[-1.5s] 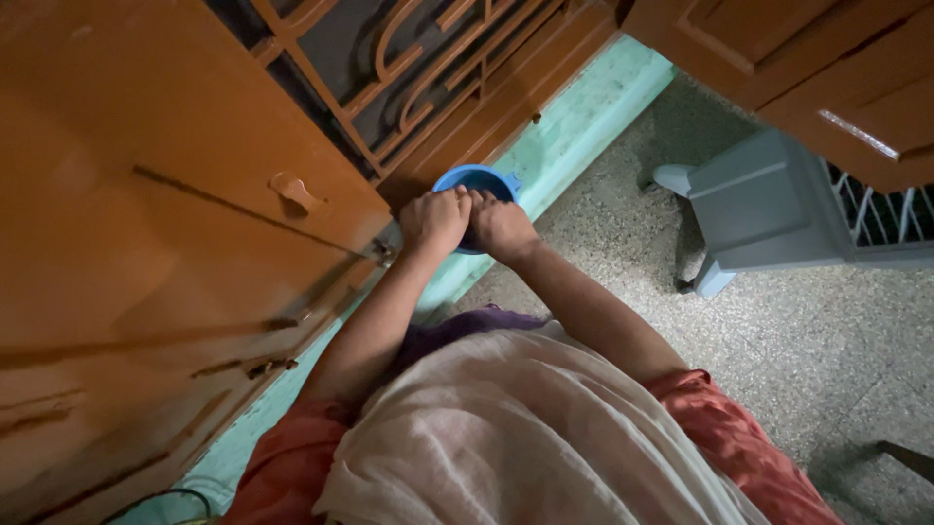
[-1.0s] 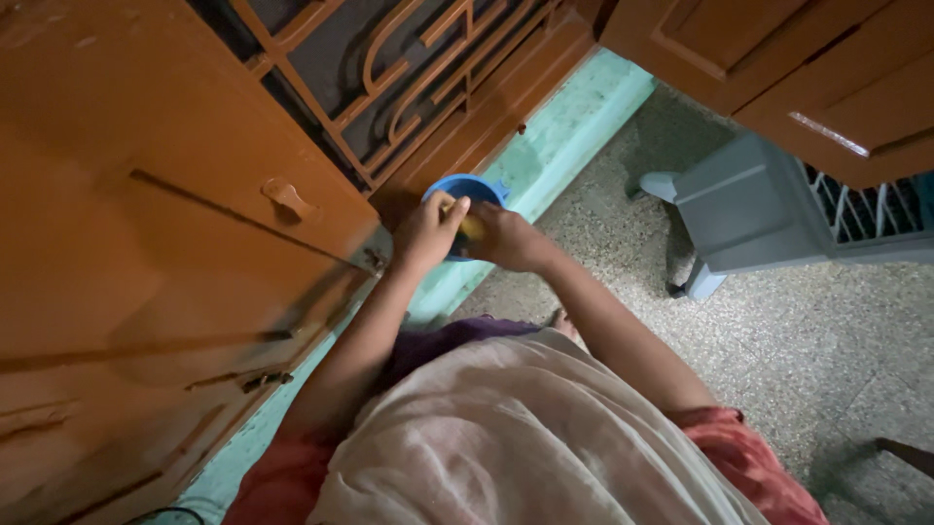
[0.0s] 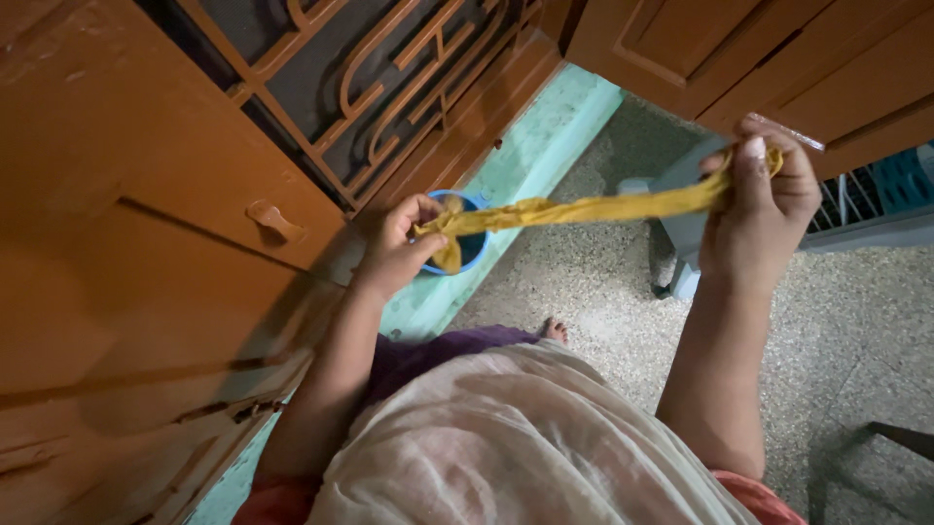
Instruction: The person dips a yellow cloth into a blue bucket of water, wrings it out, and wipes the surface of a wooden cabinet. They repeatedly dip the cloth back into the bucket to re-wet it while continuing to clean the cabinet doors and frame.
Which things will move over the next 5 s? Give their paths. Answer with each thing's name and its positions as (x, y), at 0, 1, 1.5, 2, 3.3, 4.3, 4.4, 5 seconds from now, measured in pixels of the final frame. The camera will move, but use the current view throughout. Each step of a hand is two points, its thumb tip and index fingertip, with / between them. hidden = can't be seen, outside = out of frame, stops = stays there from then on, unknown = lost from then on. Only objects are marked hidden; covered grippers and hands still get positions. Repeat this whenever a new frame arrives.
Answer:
yellow cloth: (576, 211) (556, 257) (541, 263) (591, 210) (696, 130) outside outside outside
left hand: (446, 236)/(445, 218) (524, 250)/(528, 253) (564, 257)/(555, 247) (537, 184)/(536, 195) (615, 130)/(668, 132) outside outside outside
right hand: (750, 143)/(741, 130) (576, 254)/(579, 257) (576, 242)/(555, 252) (680, 199)/(663, 193) (765, 98)/(779, 82) (640, 1)/outside outside outside

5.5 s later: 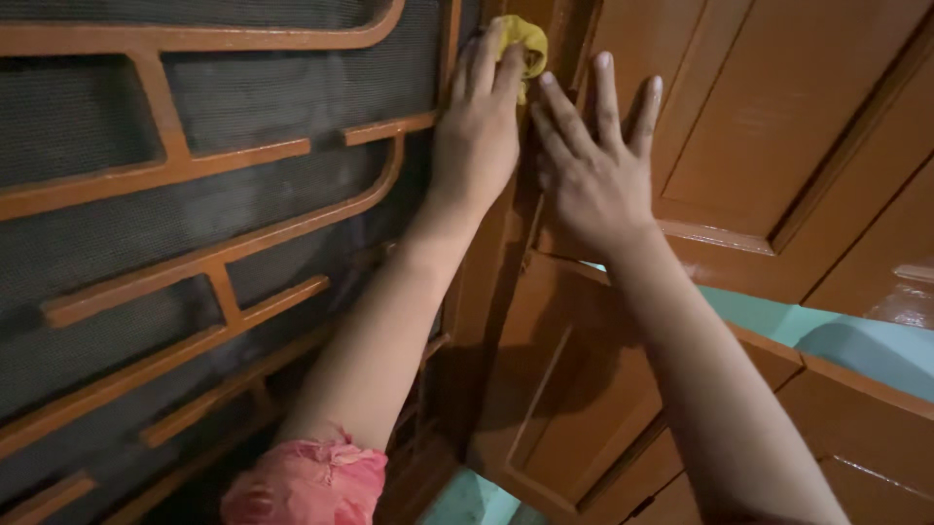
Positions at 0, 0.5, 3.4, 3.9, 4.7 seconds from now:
yellow cloth: (520, 51) (529, 51) hidden (548, 50) (545, 69)
right hand: (548, 159)/(545, 109) (544, 166)/(539, 113) (547, 177)/(546, 119) (551, 177)/(547, 118) (562, 183)/(595, 107)

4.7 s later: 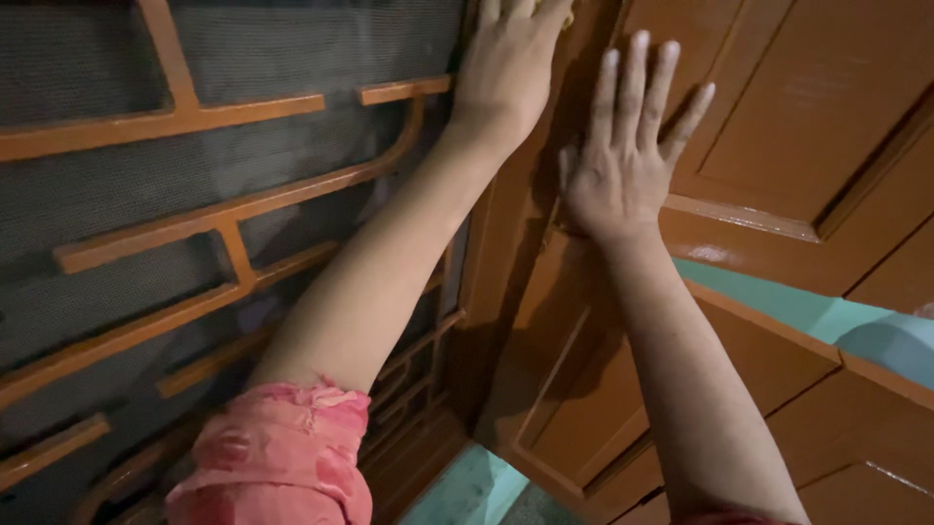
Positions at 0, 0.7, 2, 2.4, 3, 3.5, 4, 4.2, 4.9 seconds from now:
yellow cloth: (565, 16) hidden hidden hidden outside (574, 57) outside (543, 37) (541, 41)
right hand: (577, 146)/(619, 60) (567, 143)/(624, 54) (562, 149)/(617, 63) (563, 151)/(612, 66) (560, 151)/(610, 60) (558, 135)/(607, 56) stops

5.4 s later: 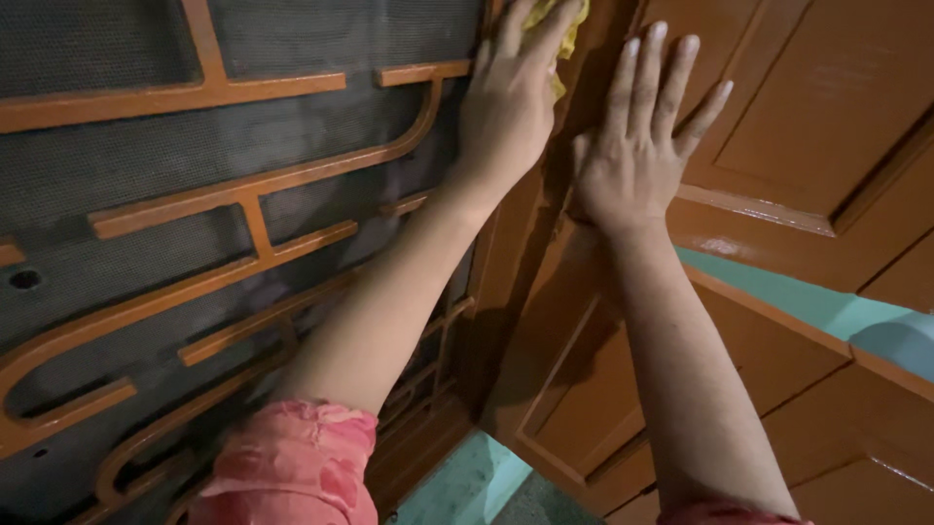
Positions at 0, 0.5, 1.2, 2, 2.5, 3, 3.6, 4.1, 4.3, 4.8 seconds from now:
yellow cloth: (563, 28) (549, 88) (553, 97) (535, 137) (531, 190) (523, 175) (526, 172) (504, 210) (522, 208) (495, 282)
left hand: (539, 66)/(569, 8) (532, 123)/(567, 81) (539, 143)/(570, 118) (531, 169)/(550, 131) (531, 223)/(539, 183) (510, 214)/(542, 185) (511, 216)/(543, 185) (500, 244)/(523, 217) (505, 245)/(539, 218) (478, 312)/(508, 291)
right hand: (599, 134)/(642, 47) (593, 121)/(659, 49) (588, 126)/(657, 58) (591, 133)/(645, 64) (604, 127)/(643, 64) (578, 137)/(638, 68) (570, 147)/(636, 72) (573, 151)/(634, 78) (581, 166)/(617, 91) (591, 180)/(601, 125)

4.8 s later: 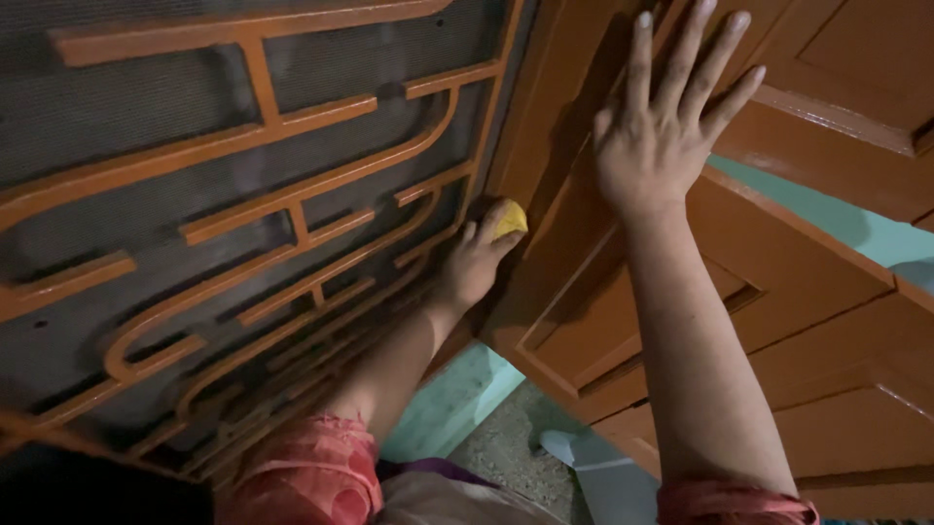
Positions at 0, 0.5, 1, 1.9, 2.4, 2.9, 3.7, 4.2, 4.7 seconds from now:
yellow cloth: (509, 220) (493, 261) (537, 188) (528, 81) outside outside outside outside outside
left hand: (490, 252)/(522, 230) (495, 264)/(496, 241) (516, 219)/(515, 199) (458, 183)/(463, 171) (452, 197)/(455, 190) (454, 191)/(458, 186) (476, 190)/(472, 163) (479, 173)/(477, 161) (473, 175)/(489, 127)
right hand: (630, 105)/(652, 34) (558, 187)/(584, 127) (538, 225)/(535, 179) (531, 146)/(504, 106) (552, 76)/(511, 21) outside outside outside outside

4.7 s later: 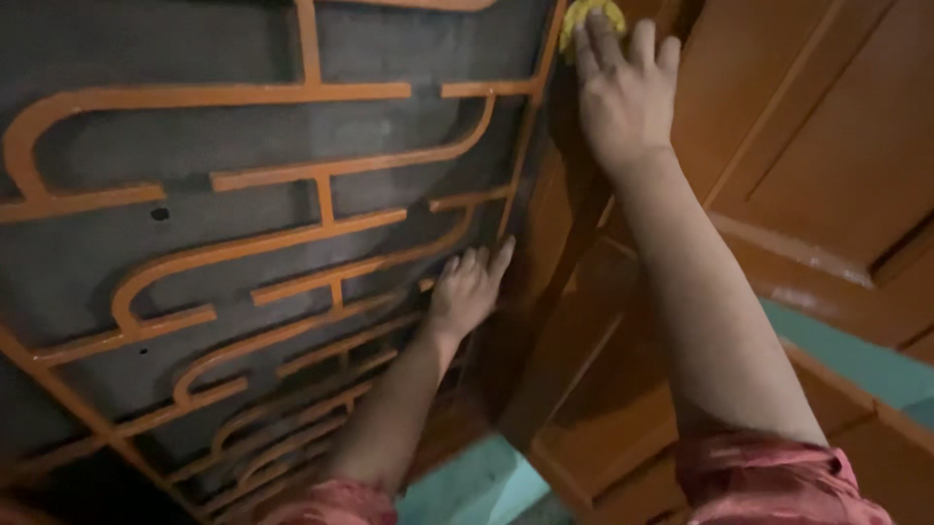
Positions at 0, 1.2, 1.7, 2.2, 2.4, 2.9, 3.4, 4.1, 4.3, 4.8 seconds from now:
yellow cloth: (591, 25) (530, 131) (532, 151) (526, 90) (532, 140) (529, 142) (584, 93) (524, 209) (572, 108) (495, 292)
left hand: (486, 272)/(505, 232) (475, 135)/(467, 101) (476, 131)/(463, 103) (471, 134)/(466, 87) (476, 139)/(471, 89) (481, 135)/(474, 88) (480, 136)/(484, 89) (486, 127)/(495, 87) stops
right hand: (600, 79)/(586, 32) (576, 170)/(560, 136) (548, 190)/(530, 149) (559, 141)/(539, 96) (538, 192)/(519, 143) (535, 204)/(515, 155) (580, 123)/(589, 78) (549, 240)/(544, 210) (575, 135)/(586, 97) (492, 325)/(489, 321)

